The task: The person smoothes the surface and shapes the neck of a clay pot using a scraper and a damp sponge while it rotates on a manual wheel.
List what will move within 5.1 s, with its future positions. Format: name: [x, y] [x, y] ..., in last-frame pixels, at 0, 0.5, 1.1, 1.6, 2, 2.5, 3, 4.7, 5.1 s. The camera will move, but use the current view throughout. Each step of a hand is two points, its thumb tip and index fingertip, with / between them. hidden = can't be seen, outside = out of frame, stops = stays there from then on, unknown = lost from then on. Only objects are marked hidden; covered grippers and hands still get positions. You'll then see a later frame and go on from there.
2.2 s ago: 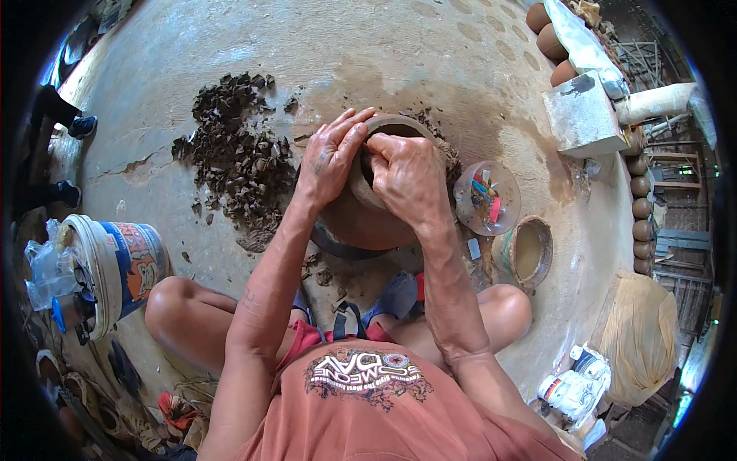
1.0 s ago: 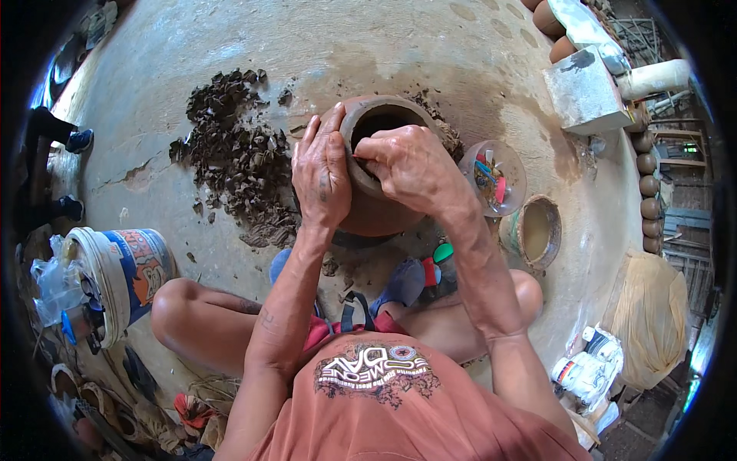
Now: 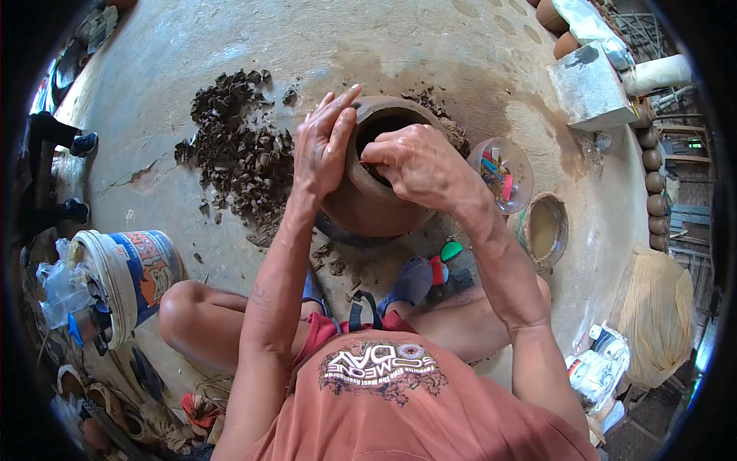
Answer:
brown clay pot: [382, 171] [378, 168] [373, 169] [377, 170] [380, 168] [383, 166] [368, 166] [383, 164] [384, 167]
black manual pottery wheel: [359, 239] [353, 237] [357, 238] [357, 239] [354, 238] [364, 238] [306, 190] [362, 236] [360, 236]
red plastic scraper: [365, 163] hidden hidden [362, 163] [484, 109] [491, 108] [370, 126] [356, 131] [355, 159]
left hand: [352, 109]/[356, 88] [344, 96]/[350, 86] [348, 134]/[353, 110] [358, 107]/[369, 90] [342, 97]/[347, 81] [361, 182]/[320, 134] [359, 172]/[335, 137] [335, 141]/[336, 115] [335, 117]/[347, 103]
right hand: [382, 162]/[372, 158] [390, 136]/[378, 132] [378, 142]/[371, 137] [382, 165]/[369, 160] [480, 117]/[472, 105] [486, 99]/[489, 97] [374, 133]/[372, 126] [365, 135]/[357, 125] [370, 158]/[363, 154]

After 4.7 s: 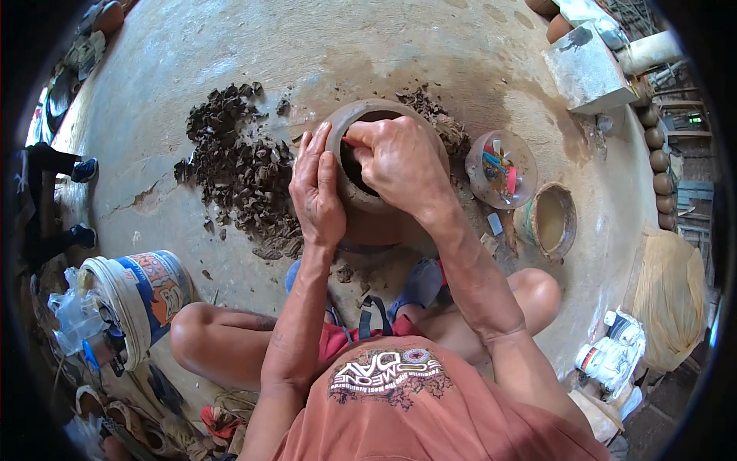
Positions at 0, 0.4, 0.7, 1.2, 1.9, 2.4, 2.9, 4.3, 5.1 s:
black manual pottery wheel: [363, 248] [361, 247] [354, 248] [364, 248] [298, 198] [361, 248] [367, 248] [340, 244] [347, 247]
red plastic scraper: [347, 142] [348, 171] [457, 106] [503, 112] [377, 125] [358, 164] [374, 126] hidden hidden
left hand: [326, 154]/[326, 126] [324, 129]/[336, 113] [335, 118]/[351, 108] [365, 204]/[311, 123] [375, 184]/[327, 139] [346, 166]/[330, 128] [336, 164]/[329, 134] [346, 71]/[347, 72] [341, 121]/[347, 105]
right hand: [357, 145]/[348, 135] [364, 168]/[356, 165] [452, 121]/[451, 112] [486, 104]/[499, 110] [369, 130]/[374, 130] [366, 162]/[362, 159] [370, 132]/[372, 126] [390, 160]/[383, 157] [368, 164]/[362, 159]

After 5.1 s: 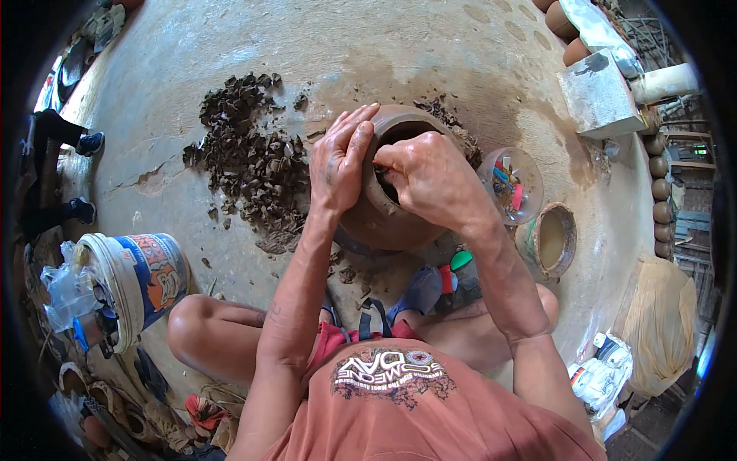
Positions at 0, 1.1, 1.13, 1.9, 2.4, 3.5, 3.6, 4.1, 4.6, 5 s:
black manual pottery wheel: [360, 248] hidden hidden [360, 246] [317, 200] hidden hidden [382, 246] [373, 248] [376, 250]
red plastic scraper: hidden hidden hidden [413, 191] hidden [423, 200] [451, 157] [525, 134] [495, 162] [479, 160]
left hand: [368, 123]/[374, 108] [346, 168]/[337, 141] [351, 171]/[342, 142] [357, 108]/[366, 98] [361, 163]/[352, 132] [381, 92]/[378, 66] [376, 90]/[374, 65] [334, 156]/[329, 131] [363, 178]/[353, 136] [368, 171]/[360, 137]
right hand: [392, 169]/[385, 162] [390, 157]/[385, 151] [389, 157]/[385, 151] [433, 188]/[415, 188] [393, 145]/[382, 137] [445, 183]/[428, 188] [476, 154]/[455, 157] [516, 133]/[520, 142] [488, 155]/[491, 161] [471, 157]/[473, 158]

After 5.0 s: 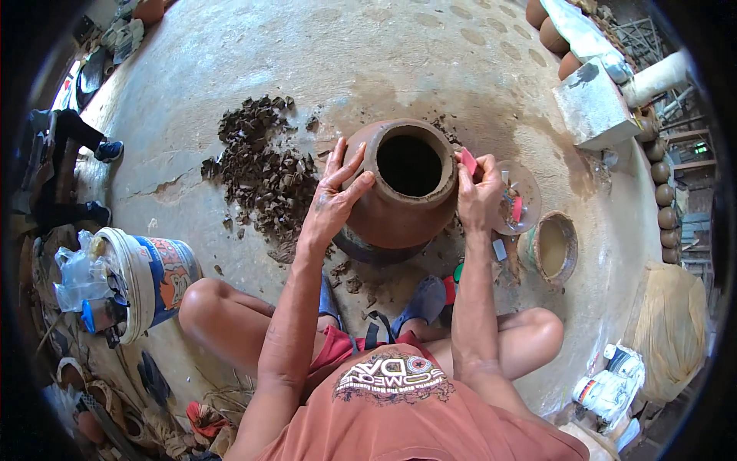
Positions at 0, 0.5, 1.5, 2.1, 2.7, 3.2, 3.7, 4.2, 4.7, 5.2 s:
brown clay pot: [400, 184] [404, 193] [419, 204] [406, 191] [385, 178] [401, 195] [392, 191] [392, 193] stops
black manual pottery wheel: [379, 249] [382, 251] [383, 253] [387, 238] [373, 232] [380, 232] [372, 232] stops
red plastic scraper: [468, 163] [487, 168] [442, 240] [503, 235] [490, 264] [480, 283] stops
left hand: [370, 176]/[364, 148] [361, 163]/[360, 144] [372, 203]/[357, 134] [318, 183]/[308, 163] [328, 208]/[327, 218] [350, 240]/[340, 244] [388, 259]/[397, 269] [347, 241]/[337, 244] [348, 241]/[333, 241] [345, 241]/[331, 241]
right hand: [464, 164]/[465, 165] [482, 160]/[479, 153] [442, 234]/[438, 229] [489, 231]/[494, 232] [484, 243]/[496, 231] [464, 199]/[471, 167] [458, 202]/[467, 168] [449, 200]/[460, 165] [451, 206]/[465, 171] [446, 210]/[464, 174]

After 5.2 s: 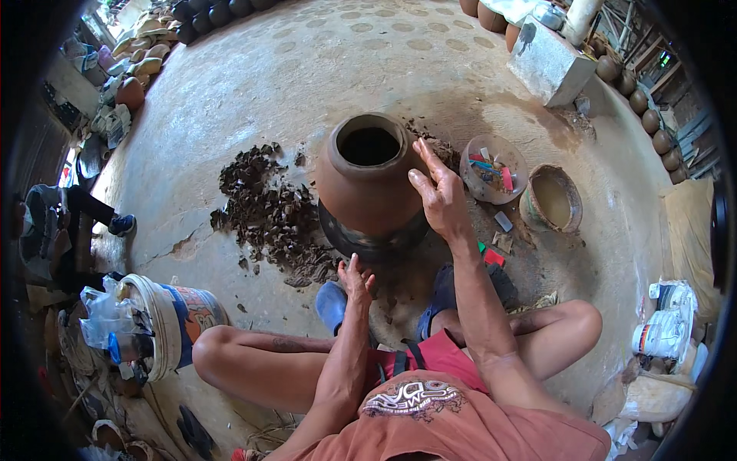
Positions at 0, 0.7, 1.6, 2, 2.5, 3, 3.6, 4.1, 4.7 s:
black manual pottery wheel: [371, 239] [371, 239] [368, 242] [373, 240] [369, 238] [398, 218] stops
dark rectangular sponge: hidden hidden hidden hidden hidden hidden [489, 284] [536, 202] [550, 195]
left hand: [353, 254]/[342, 260] [355, 253]/[341, 260] [354, 253]/[340, 259] [352, 249]/[339, 254] [356, 251]/[340, 251] [350, 250]/[332, 250] [344, 255]/[328, 253] [338, 262]/[322, 261] [332, 258]/[319, 257]
right hand: [415, 171]/[423, 141] [416, 171]/[425, 141] [413, 172]/[424, 142] [415, 174]/[426, 143] [416, 183]/[426, 149] [601, 296]/[609, 289] [492, 286]/[495, 259] [549, 207]/[544, 197] [548, 189]/[550, 187]

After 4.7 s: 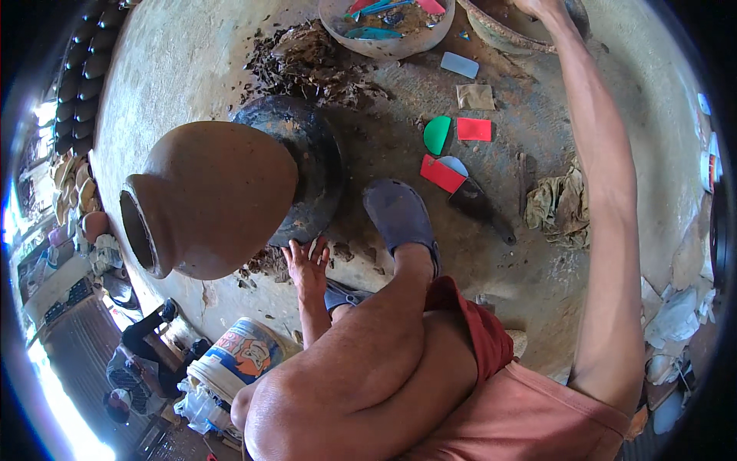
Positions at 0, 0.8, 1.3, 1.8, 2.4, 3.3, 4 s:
brown clay pot: [210, 201] [210, 201] [217, 188] [203, 207] [205, 206] [212, 201] [195, 209]
black manual pottery wheel: [303, 171] [303, 171] [319, 199] [313, 212] [312, 211] [317, 211] [306, 213]
dark rectangular sponge: outside outside [116, 158] [117, 188] [122, 193] [191, 183] [234, 188]
left hand: [288, 244]/[285, 241] [267, 230]/[271, 221] [261, 207]/[270, 200] [273, 224]/[288, 218] [284, 228]/[302, 221] [296, 221]/[314, 215] [285, 218]/[307, 204]
right hand: outside outside [124, 158]/[90, 138] [128, 193]/[105, 187] [132, 195]/[107, 189] [200, 191]/[170, 158] [243, 202]/[216, 161]

